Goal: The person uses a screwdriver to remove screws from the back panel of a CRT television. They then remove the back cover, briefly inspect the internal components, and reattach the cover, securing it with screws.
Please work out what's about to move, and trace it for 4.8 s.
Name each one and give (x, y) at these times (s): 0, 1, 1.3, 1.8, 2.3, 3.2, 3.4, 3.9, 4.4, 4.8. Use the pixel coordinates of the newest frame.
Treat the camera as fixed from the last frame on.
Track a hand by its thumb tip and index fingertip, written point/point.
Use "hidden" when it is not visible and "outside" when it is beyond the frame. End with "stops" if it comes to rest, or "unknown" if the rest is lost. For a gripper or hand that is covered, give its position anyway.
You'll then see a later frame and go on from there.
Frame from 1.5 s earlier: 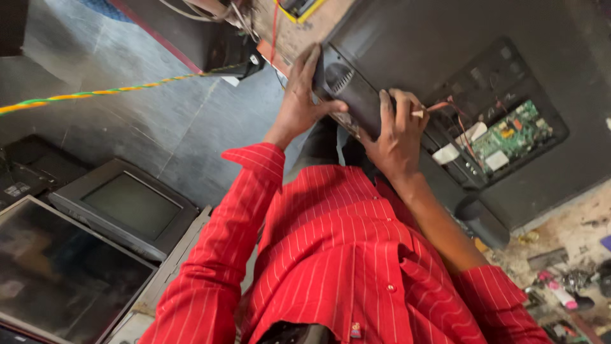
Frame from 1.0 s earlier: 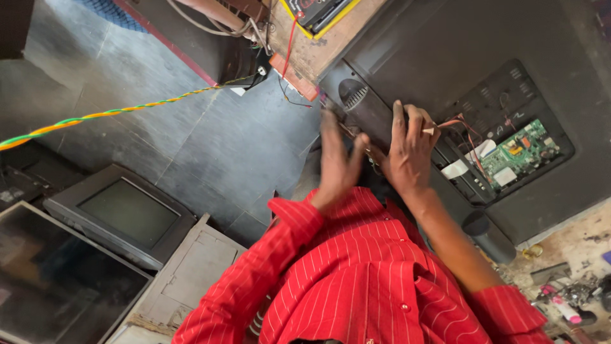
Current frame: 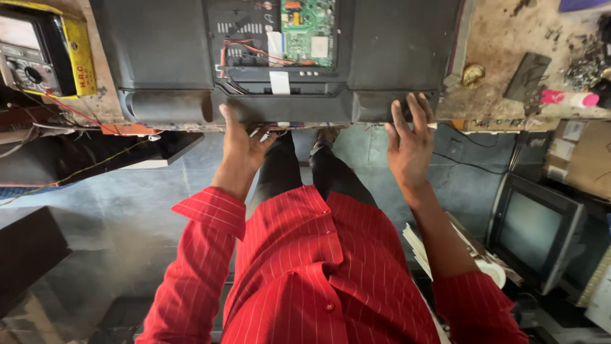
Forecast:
green-handled screwdriver with yellow shaft: hidden hidden hidden hidden hidden (469, 146) (534, 133) (544, 121) (594, 99) (557, 120)
wooden tool drawer: hidden hidden hidden (269, 142) (265, 149) (259, 155) stops
left hand: (223, 108)/(251, 112) (263, 135)/(262, 133) (278, 168)/(277, 165) (256, 181)/(257, 177) (258, 178)/(259, 174) (457, 52)/(456, 44) (494, 25)/(500, 14) (514, 2)/outside (500, 55)/(497, 55) (431, 105)/(436, 106)
right hand: (386, 124)/(393, 103) (435, 140)/(432, 137) (331, 158)/(322, 133) (325, 180)/(319, 157) (313, 155)/(313, 152) (462, 158)/(456, 155) (520, 135)/(512, 132) (537, 123)/(526, 121) (566, 94)/(582, 85) (534, 116)/(562, 109)

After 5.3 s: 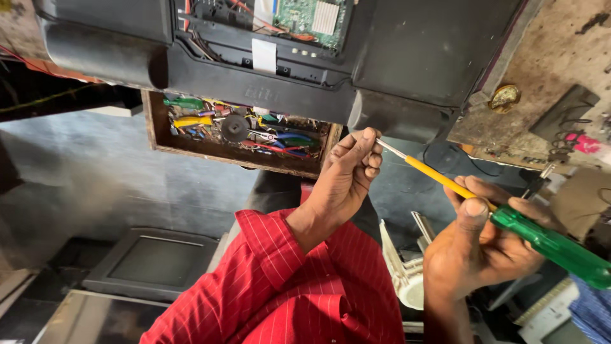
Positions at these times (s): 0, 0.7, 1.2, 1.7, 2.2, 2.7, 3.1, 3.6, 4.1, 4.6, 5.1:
green-handled screwdriver with yellow shaft: (501, 216) (431, 188) (410, 140) (401, 128) (408, 127) (392, 126) (394, 116) (395, 123) (570, 214) outside outside
left hand: (365, 133)/(375, 137) (338, 115)/(352, 124) (339, 111)/(346, 124) (342, 116)/(345, 124) (367, 111)/(379, 96) (321, 123)/(324, 128) (325, 113)/(332, 119) (325, 113)/(331, 116) (375, 113)/(376, 118) (581, 60)/outside (574, 33)/(607, 5)
right hand: (470, 198)/(515, 200) (407, 173)/(453, 171) (390, 126)/(420, 122) (379, 111)/(403, 113) (376, 131)/(423, 118) (389, 133)/(452, 103) (386, 118)/(447, 107) (390, 122)/(442, 119) (541, 212)/outside outside outside

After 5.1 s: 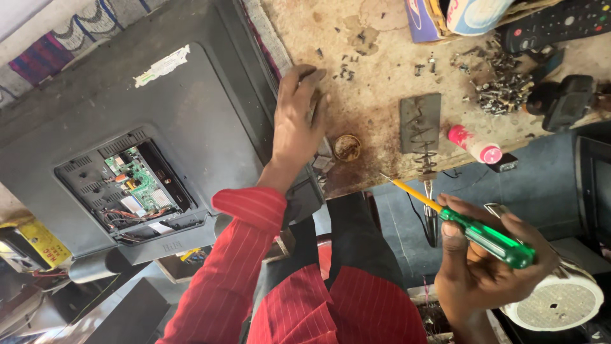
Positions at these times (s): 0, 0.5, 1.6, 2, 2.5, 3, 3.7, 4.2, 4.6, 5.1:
green-handled screwdriver with yellow shaft: (451, 216) (461, 203) (450, 201) (444, 207) (436, 210) (434, 206) (435, 203) (425, 258) (379, 313) (339, 295)
left hand: (323, 99)/(322, 72) (362, 59)/(361, 53) (337, 88)/(330, 87) (335, 83)/(336, 71) (340, 91)/(345, 81) (312, 65)/(309, 62) (340, 51)/(339, 50) (312, 206)/(315, 223) (296, 255)/(304, 257) (306, 238)/(309, 238)
right hand: (454, 219)/(507, 222) (465, 210)/(516, 209) (455, 207)/(503, 201) (450, 214)/(495, 210) (439, 214)/(486, 209) (437, 209)/(483, 203) (438, 208)/(484, 200) (446, 255)/(498, 256) (395, 329)/(417, 335) (344, 312)/(359, 313)

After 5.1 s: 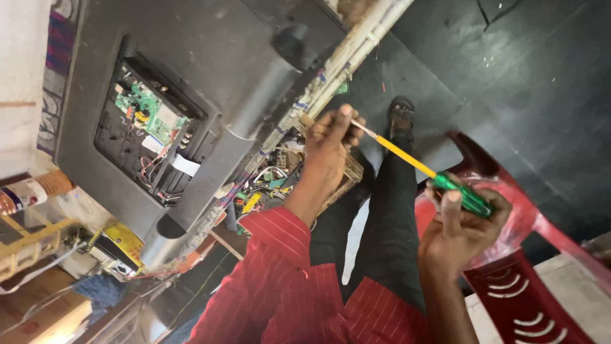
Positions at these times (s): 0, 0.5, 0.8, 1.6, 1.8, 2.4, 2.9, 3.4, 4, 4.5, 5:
green-handled screwdriver with yellow shaft: (432, 175) (394, 168) (372, 161) (363, 162) (362, 161) (361, 161) (353, 160) (352, 160) (355, 153) (349, 160) (350, 156)
left hand: (346, 111)/(354, 117) (317, 111)/(324, 115) (301, 110)/(309, 101) (299, 111)/(306, 99) (299, 111)/(305, 99) (303, 115)/(309, 105) (307, 109)/(310, 118) (260, 40)/(241, 70) (274, 53)/(247, 70) stops
right hand: (452, 193)/(482, 192) (410, 185)/(430, 180) (388, 179)/(401, 173) (380, 181)/(392, 176) (379, 182)/(391, 175) (377, 176)/(382, 175) (382, 182)/(378, 172) (384, 176)/(373, 171) (366, 167)/(366, 155) (356, 163)/(345, 150) (358, 156)/(344, 147)

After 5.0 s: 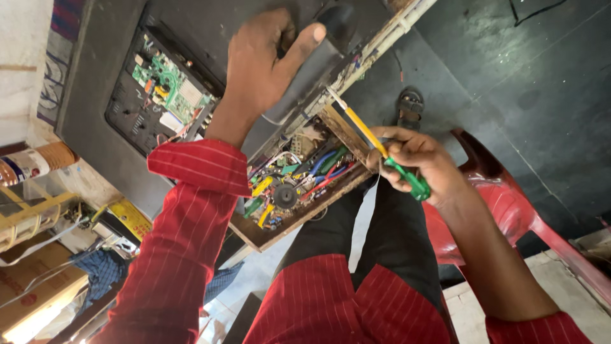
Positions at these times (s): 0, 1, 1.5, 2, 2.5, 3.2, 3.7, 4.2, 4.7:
green-handled screwdriver with yellow shaft: (380, 147) (365, 129) (366, 146) (313, 241) (272, 248) (265, 244) (260, 236) (256, 235) (267, 228)
left hand: (320, 34)/(282, 52) (321, 32)/(280, 47) (288, 13)/(281, 24) (265, 210)/(274, 205) (234, 200)/(243, 200) (233, 198)/(243, 194) (228, 197)/(240, 187) (233, 210)/(249, 201) (251, 199)/(252, 203)
right hand: (389, 148)/(373, 138) (364, 127)/(358, 131) (361, 133)/(347, 135) (310, 241)/(305, 238) (265, 257)/(266, 245) (262, 249)/(259, 228) (256, 243)/(257, 222) (258, 240)/(252, 235) (289, 253)/(291, 242)

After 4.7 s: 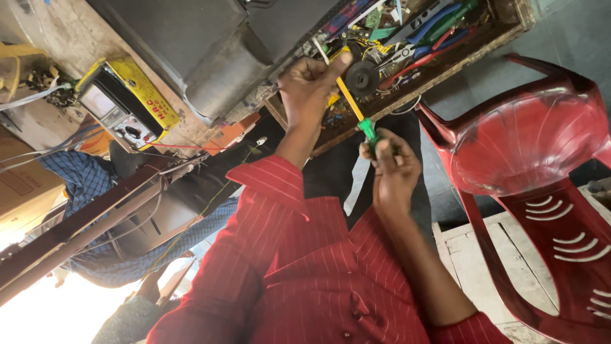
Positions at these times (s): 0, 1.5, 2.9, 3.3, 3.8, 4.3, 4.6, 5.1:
green-handled screwdriver with yellow shaft: (355, 109) (360, 104) (355, 105) (432, 121) (495, 132) (511, 122) (521, 112) (533, 101)
left hand: (346, 56)/(336, 71) (306, 16)/(290, 5) (303, 24)/(287, 14) outside unknown
right hand: (382, 144)/(380, 133) (384, 114)/(367, 110) (362, 112)/(347, 99) (435, 126)/(417, 117) (503, 134)/(482, 123) (520, 121)/(499, 115) (532, 113)/(508, 108) (540, 102)/(515, 96)

